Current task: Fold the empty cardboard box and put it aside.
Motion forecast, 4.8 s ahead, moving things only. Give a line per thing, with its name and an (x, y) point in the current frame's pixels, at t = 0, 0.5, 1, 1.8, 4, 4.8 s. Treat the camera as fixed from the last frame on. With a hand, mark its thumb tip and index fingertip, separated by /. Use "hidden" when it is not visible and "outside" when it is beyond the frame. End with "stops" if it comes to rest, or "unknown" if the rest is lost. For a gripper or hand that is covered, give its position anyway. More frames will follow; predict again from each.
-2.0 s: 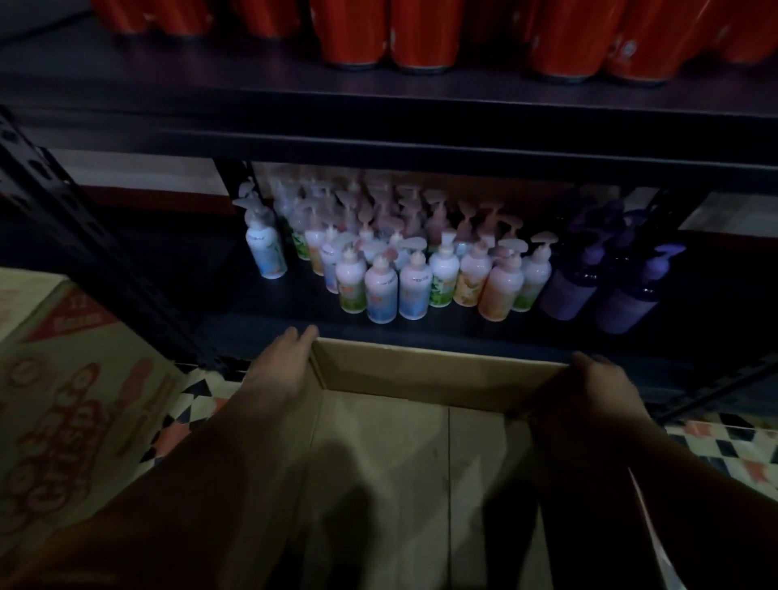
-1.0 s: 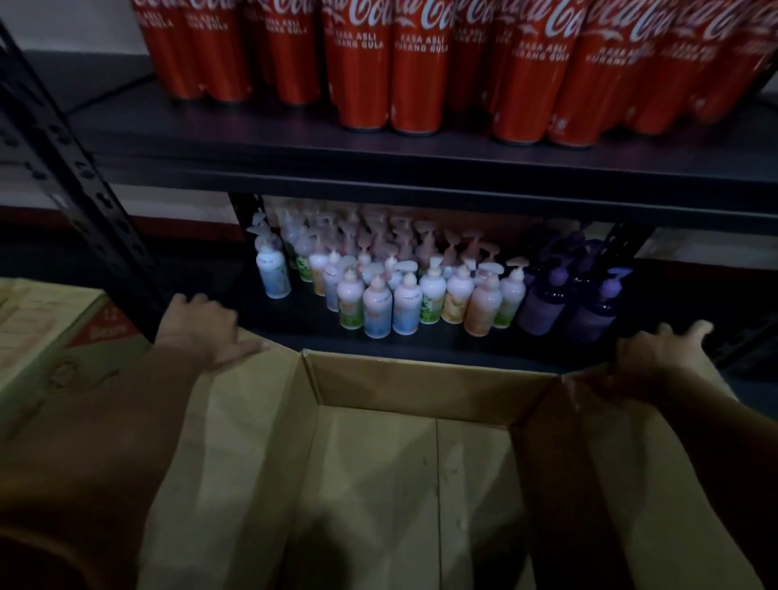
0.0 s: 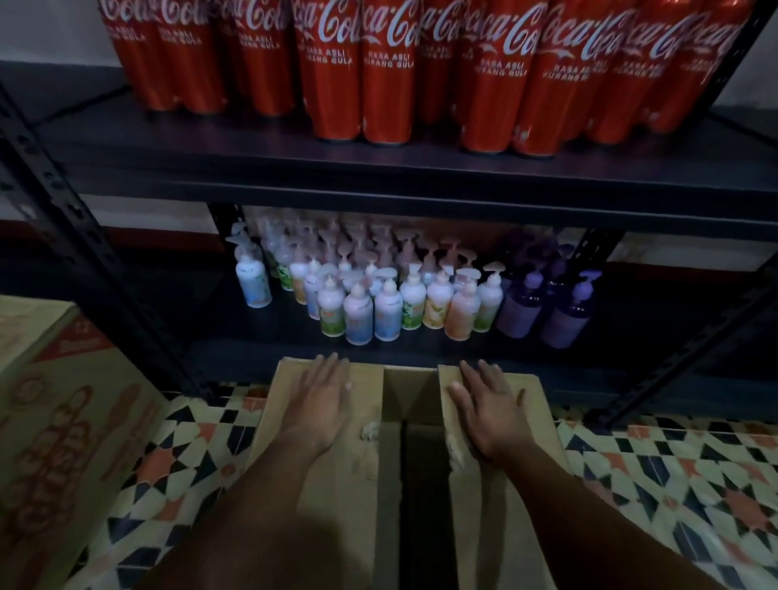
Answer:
brown cardboard box with white label: (413, 487) (412, 491) (415, 497) (408, 557) (405, 515) (397, 508)
left hand: (348, 377)/(343, 354) (316, 370)/(298, 361) (317, 373)/(297, 355) (275, 478)/(292, 434) (274, 511)/(267, 431) (320, 366)/(288, 343)
right hand: (458, 382)/(465, 360) (495, 376)/(508, 371) (497, 386)/(512, 373) (513, 474)/(513, 428) (501, 456)/(511, 424) (501, 402)/(527, 379)

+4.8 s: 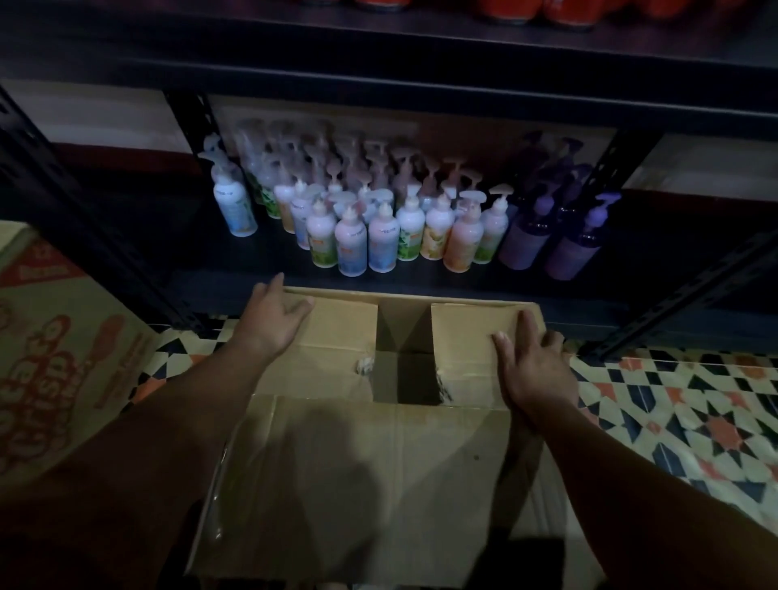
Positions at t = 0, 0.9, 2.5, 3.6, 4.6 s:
brown cardboard box with white label: (391, 432) (388, 503) (387, 487) (411, 401) hidden
left hand: (311, 296)/(276, 273) (293, 343)/(270, 334) (276, 438)/(280, 318) (303, 317)/(263, 332) unknown
right hand: (500, 332)/(528, 309) (525, 429)/(556, 391) (545, 390)/(555, 356) (548, 324)/(564, 318) outside

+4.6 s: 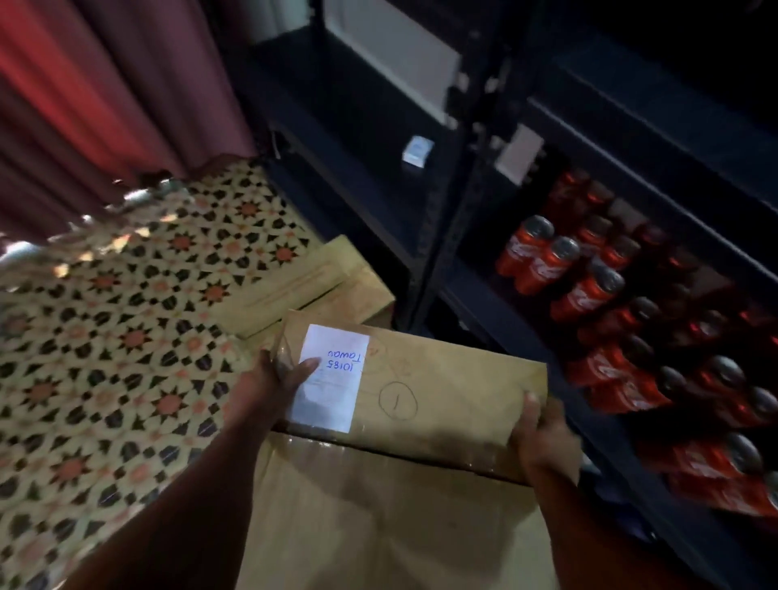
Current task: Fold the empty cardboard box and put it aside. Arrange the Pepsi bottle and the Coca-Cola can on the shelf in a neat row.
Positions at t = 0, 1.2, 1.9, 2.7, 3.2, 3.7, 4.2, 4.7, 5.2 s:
brown cardboard box with white label: (401, 456) (28, 375) (119, 416) (153, 404) (82, 370) (82, 370) hidden hidden hidden
left hand: (317, 361)/(275, 366) outside (39, 426)/(20, 456) (86, 409)/(63, 435) (122, 308)/(115, 304) outside outside outside outside
right hand: (536, 393)/(547, 397) (120, 250)/(155, 256) (179, 334)/(197, 323) (203, 339)/(210, 320) (147, 311)/(152, 312) outside/(222, 27) outside outside outside

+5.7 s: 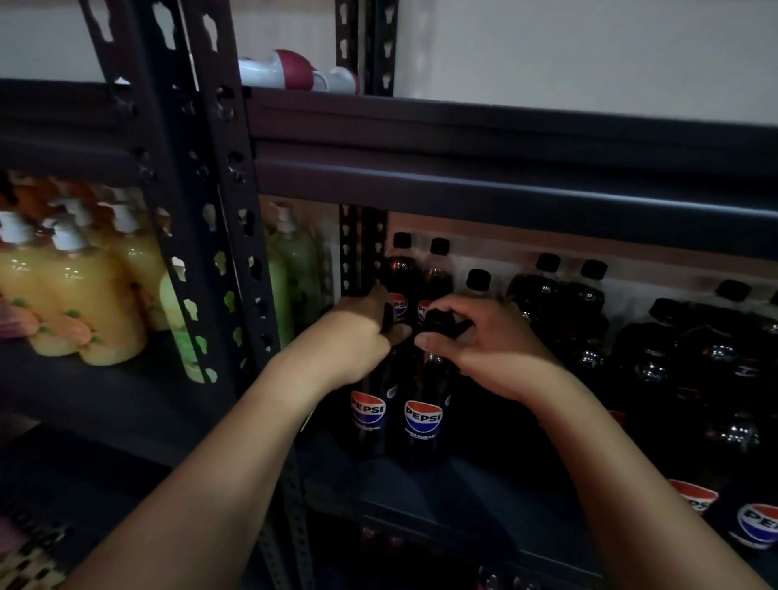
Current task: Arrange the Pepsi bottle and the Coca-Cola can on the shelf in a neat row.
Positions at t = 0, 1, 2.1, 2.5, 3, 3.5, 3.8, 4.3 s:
Pepsi bottle: (370, 392) (332, 410) (341, 411) stops
Pepsi bottle: (425, 397) (399, 413) stops
Pepsi bottle: (477, 292) (477, 292) (465, 338) (425, 335) (379, 328) stops
Pepsi bottle: hidden hidden (507, 349) (467, 349) (425, 331) stops
left hand: (410, 326)/(393, 314) (377, 339)/(368, 336) (488, 290)/(475, 276) (431, 290)/(434, 272) (381, 293)/(386, 283) (402, 280)/(375, 278) (401, 280)/(376, 278) (393, 277)/(375, 274)
right hand: (418, 337)/(420, 320) (389, 354)/(394, 328) (514, 291)/(516, 279) (469, 293)/(471, 282) (415, 292)/(420, 277) (415, 308)/(432, 294) (412, 307)/(426, 296) (411, 297)/(417, 281)

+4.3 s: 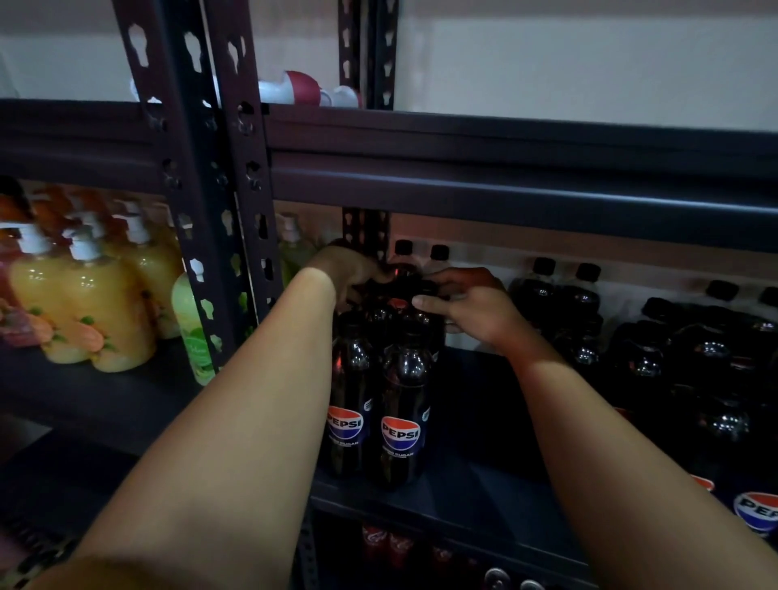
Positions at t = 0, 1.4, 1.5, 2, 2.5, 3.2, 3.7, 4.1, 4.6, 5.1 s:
Pepsi bottle: (348, 405) (348, 405) (348, 405) (348, 405) (348, 405) (354, 422) (359, 427) (353, 427) (348, 411) (343, 397)
Pepsi bottle: (379, 331) (381, 331) (381, 331) (380, 330) (381, 315) stops
left hand: (395, 281)/(378, 279) (400, 271)/(379, 265) (400, 269)/(380, 264) (396, 269)/(375, 269) (378, 267)/(377, 264) (355, 337)/(340, 324) (358, 336)/(340, 322) (351, 331)/(350, 301) (389, 307)/(381, 275) (574, 331)/(561, 304)
right hand: (413, 300)/(419, 285) (414, 294)/(416, 279) (414, 294)/(416, 277) (414, 291)/(415, 275) (408, 287)/(416, 268) (389, 353)/(400, 329) (388, 350)/(400, 331) (390, 348)/(403, 329) (424, 338)/(443, 308) (632, 329)/(629, 299)

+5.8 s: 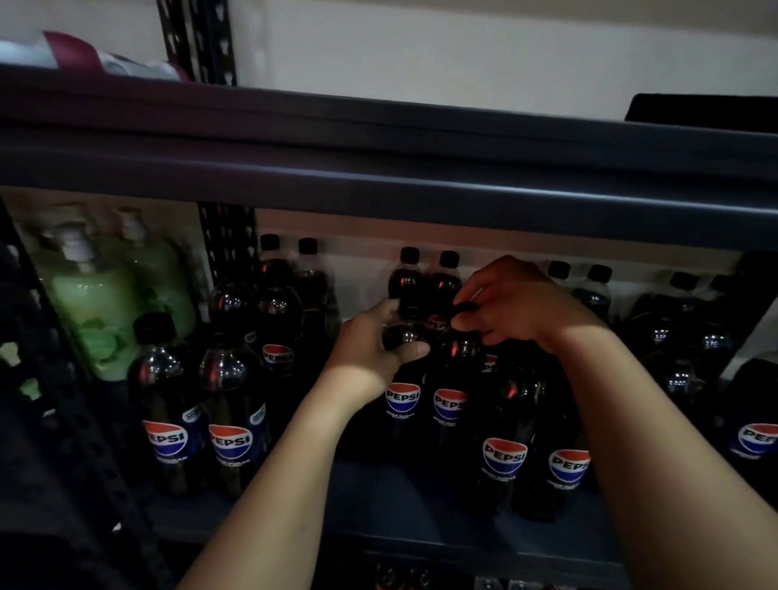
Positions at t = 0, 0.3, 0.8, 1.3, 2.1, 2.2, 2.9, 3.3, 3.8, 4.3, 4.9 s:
Pepsi bottle: (404, 383) (368, 391) (344, 400) (347, 403) (358, 403) (358, 403) (358, 403) (358, 403) (358, 403) (358, 403) (366, 402)
Pepsi bottle: (452, 387) (418, 391) (395, 399) (399, 406) (416, 393) (416, 393) (416, 393) (416, 393) (416, 393) (416, 393) (421, 404)
Pepsi bottle: (508, 432) (508, 432) (508, 432) (508, 432) (515, 437) (516, 437) (644, 476) (695, 475) (698, 471) (690, 457) (690, 457)
Pepsi bottle: (569, 444) (569, 444) (569, 444) (569, 444) (587, 446) (586, 446) (708, 480) (755, 478) (746, 475) stops
left hand: (424, 348)/(415, 310) (388, 359)/(378, 316) (365, 369)/(353, 316) (370, 369)/(359, 309) (557, 404)/(532, 340) (558, 407)/(521, 338) (707, 441)/(660, 395) (770, 436)/(694, 375) (731, 412)/(672, 374) (433, 311)/(433, 299) (383, 348)/(383, 336)
right hand: (449, 326)/(452, 307) (413, 326)/(420, 306) (389, 331)/(395, 316) (395, 334)/(400, 317) (559, 382)/(558, 343) (572, 382)/(569, 343) (705, 410)/(697, 375) (760, 410)/(753, 374) (750, 375)/(715, 325) (451, 341)/(450, 315) (412, 345)/(412, 320)

